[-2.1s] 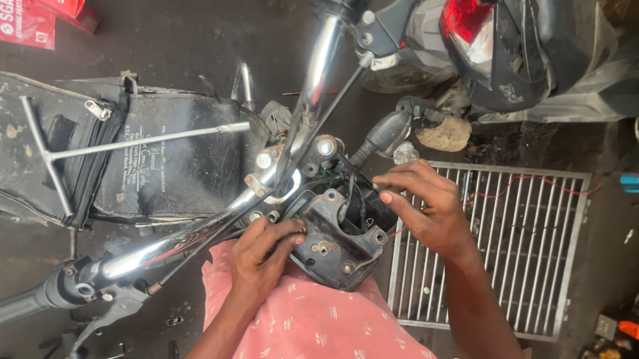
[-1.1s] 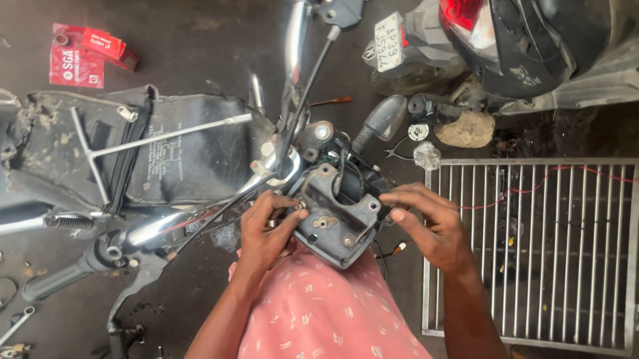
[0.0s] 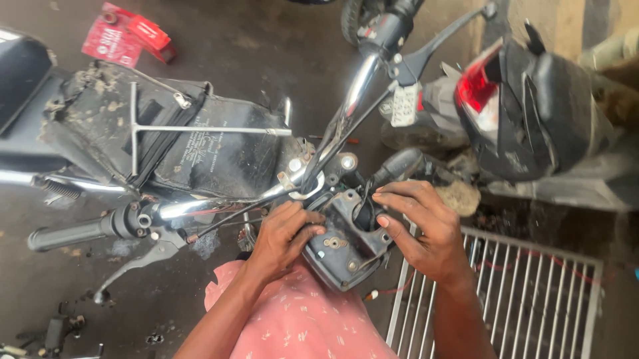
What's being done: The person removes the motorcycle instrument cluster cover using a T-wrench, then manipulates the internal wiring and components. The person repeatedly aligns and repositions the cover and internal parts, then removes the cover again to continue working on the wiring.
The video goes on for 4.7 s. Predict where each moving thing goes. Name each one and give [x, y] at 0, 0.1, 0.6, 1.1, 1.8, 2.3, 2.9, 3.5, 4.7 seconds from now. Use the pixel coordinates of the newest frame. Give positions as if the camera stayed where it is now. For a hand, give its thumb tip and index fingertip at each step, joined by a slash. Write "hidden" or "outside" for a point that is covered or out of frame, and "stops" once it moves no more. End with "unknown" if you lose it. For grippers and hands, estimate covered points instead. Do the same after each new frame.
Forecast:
black metal mounting bracket: [353, 227] [358, 225] [351, 226] [343, 228] [335, 226] [326, 230] [354, 232] [374, 236] [386, 248]
black instrument cluster housing: [337, 253] [339, 253] [337, 255] [339, 255] [329, 251] [324, 251] [341, 251] stops
left hand: [322, 231]/[318, 220] [324, 229]/[319, 218] [322, 231]/[314, 217] [323, 236]/[322, 218] [273, 214]/[278, 225] [274, 211]/[297, 220] [310, 220]/[311, 211] [319, 229]/[322, 216] [332, 225]/[330, 222]
right hand: [381, 218]/[380, 196] [384, 212]/[381, 190] [374, 216]/[367, 196] [354, 227]/[348, 208] [320, 236]/[318, 227] [309, 240]/[307, 226] [335, 207]/[339, 202] [384, 207]/[379, 207] [409, 220]/[416, 226]

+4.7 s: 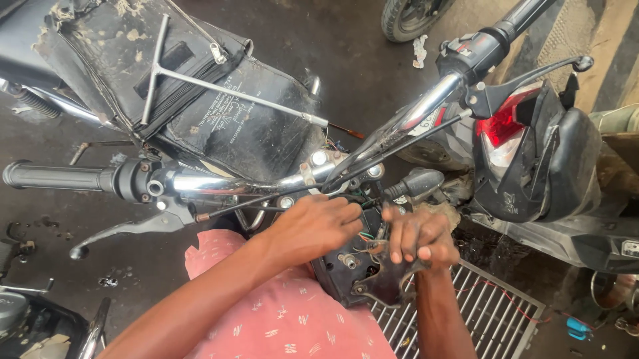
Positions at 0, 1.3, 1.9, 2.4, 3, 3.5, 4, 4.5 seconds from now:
black metal mounting bracket: [391, 271] [366, 257] [332, 162] [339, 161] [331, 146] [316, 161] [322, 159] [327, 162]
left hand: [344, 235]/[343, 231] [345, 247]/[338, 256] [302, 181]/[319, 163] [311, 172]/[326, 177] [307, 162]/[325, 166] [288, 174]/[305, 175] [292, 176]/[310, 177] [303, 179]/[317, 180]
right hand: [425, 252]/[427, 257] [406, 236]/[399, 222] [352, 227]/[359, 228] [349, 212]/[356, 207] [350, 185]/[353, 190] [356, 210]/[357, 200] [366, 229]/[357, 213] [343, 221]/[358, 218]

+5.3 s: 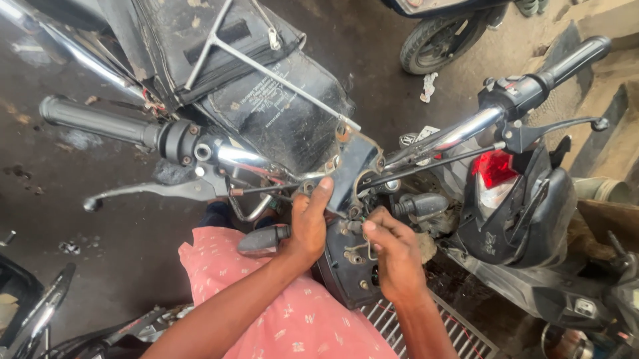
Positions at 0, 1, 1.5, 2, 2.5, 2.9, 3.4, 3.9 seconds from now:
black metal mounting bracket: [349, 170] [342, 172] [345, 173] [344, 176] [344, 177] [343, 177] [342, 178] [337, 176]
left hand: [324, 182]/[342, 192] [314, 181]/[329, 188] [316, 183]/[331, 191] [316, 184]/[330, 190] [315, 187]/[328, 194] [313, 189]/[328, 198] [312, 188]/[325, 192] [309, 188]/[322, 186]
right hand: [371, 225]/[377, 236] [355, 264]/[359, 251] [336, 269]/[347, 247] [341, 279]/[348, 252] [339, 277]/[353, 244] [340, 276]/[366, 228] [353, 284]/[363, 234] [375, 240]/[372, 218]

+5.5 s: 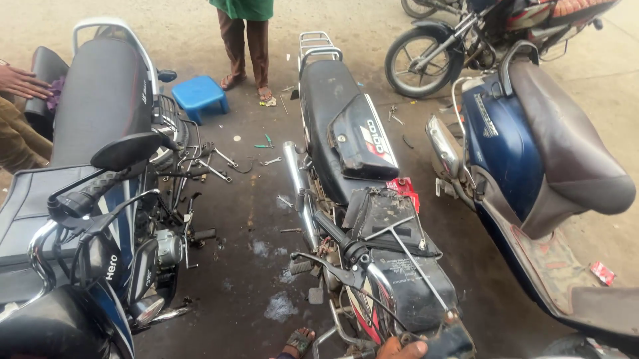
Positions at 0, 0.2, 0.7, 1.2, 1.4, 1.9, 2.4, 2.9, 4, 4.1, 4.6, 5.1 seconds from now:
black metal mounting bracket: [451, 341] [434, 357] outside outside outside outside outside outside outside outside outside outside
left hand: [427, 339]/[436, 333] [413, 348]/[409, 339] outside outside outside outside outside outside outside outside outside outside
right hand: [425, 348]/[427, 331] outside outside outside outside outside outside outside outside outside outside outside

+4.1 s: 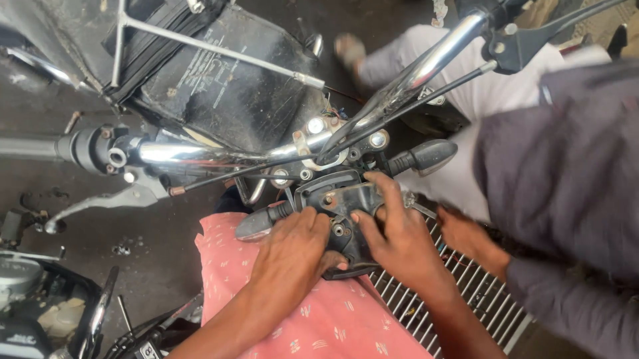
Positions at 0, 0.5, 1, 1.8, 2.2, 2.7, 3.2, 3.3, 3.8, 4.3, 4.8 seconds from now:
left hand: [342, 263]/[324, 235] [336, 265]/[325, 199] [330, 263]/[319, 193] [332, 265]/[328, 193] [331, 262]/[325, 194] [330, 263]/[314, 193] [331, 261]/[307, 191] [332, 261]/[310, 190] [339, 259]/[320, 189] stops
right hand: [361, 220]/[373, 176] [372, 228]/[383, 172] [391, 235]/[375, 218] [398, 216]/[380, 207] [362, 251]/[367, 239] [360, 250]/[366, 250] [344, 229]/[363, 228] [342, 231]/[363, 235] [352, 213]/[372, 165] [373, 210]/[349, 185] [366, 223]/[369, 205]

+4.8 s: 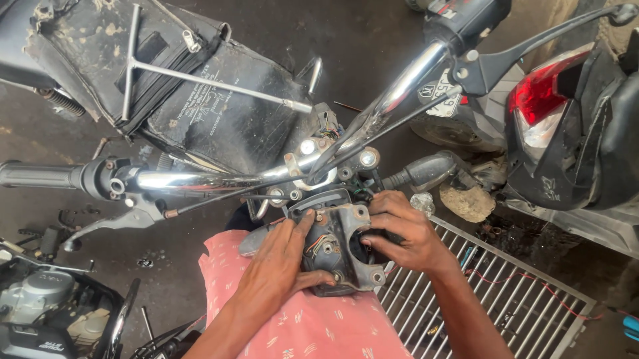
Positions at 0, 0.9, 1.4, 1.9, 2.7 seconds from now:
black metal mounting bracket: [351, 245] [354, 242] [349, 231] [348, 230] [348, 218]
left hand: [333, 283]/[309, 210] [334, 283]/[310, 209] [335, 278]/[313, 207] [324, 261]/[313, 204] [297, 207]/[301, 200]
right hand: [361, 242]/[363, 224] [367, 241]/[363, 231] [342, 236]/[350, 177] [342, 229]/[343, 183] [336, 228]/[330, 190]

